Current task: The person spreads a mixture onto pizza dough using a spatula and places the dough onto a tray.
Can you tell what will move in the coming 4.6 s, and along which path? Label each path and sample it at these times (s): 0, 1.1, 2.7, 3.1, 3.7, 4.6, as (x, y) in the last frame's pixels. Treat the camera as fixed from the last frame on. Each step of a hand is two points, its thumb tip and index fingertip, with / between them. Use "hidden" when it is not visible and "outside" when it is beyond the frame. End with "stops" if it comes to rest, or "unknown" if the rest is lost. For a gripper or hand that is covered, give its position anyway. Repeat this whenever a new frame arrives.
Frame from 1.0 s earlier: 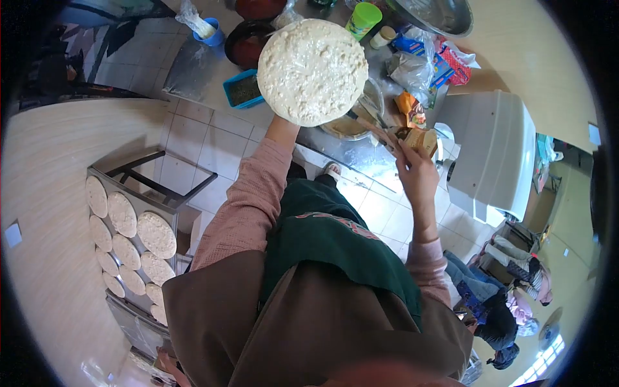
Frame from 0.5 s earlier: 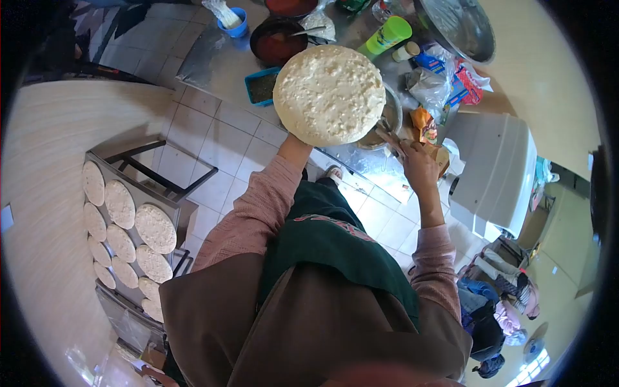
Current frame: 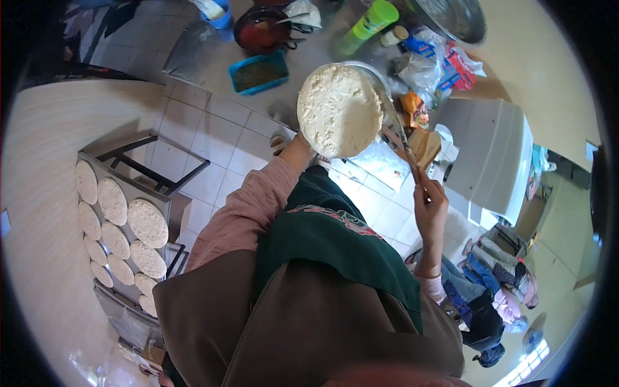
wooden-handled spatula: (403, 143) (417, 126) (379, 128) stops
right hand: (419, 188)/(421, 170) (433, 165)/(433, 148) (369, 99)/(371, 91) (405, 151)/(389, 132) (422, 289)/(402, 293) (362, 131)/(359, 101)

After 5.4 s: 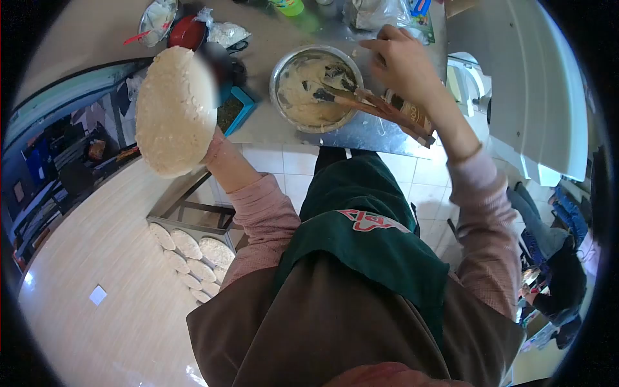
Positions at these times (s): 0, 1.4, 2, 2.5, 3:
right hand: (374, 62)/(362, 46) (364, 42)/(364, 42) (196, 312)/(189, 296) outside (254, 378)/(230, 370)

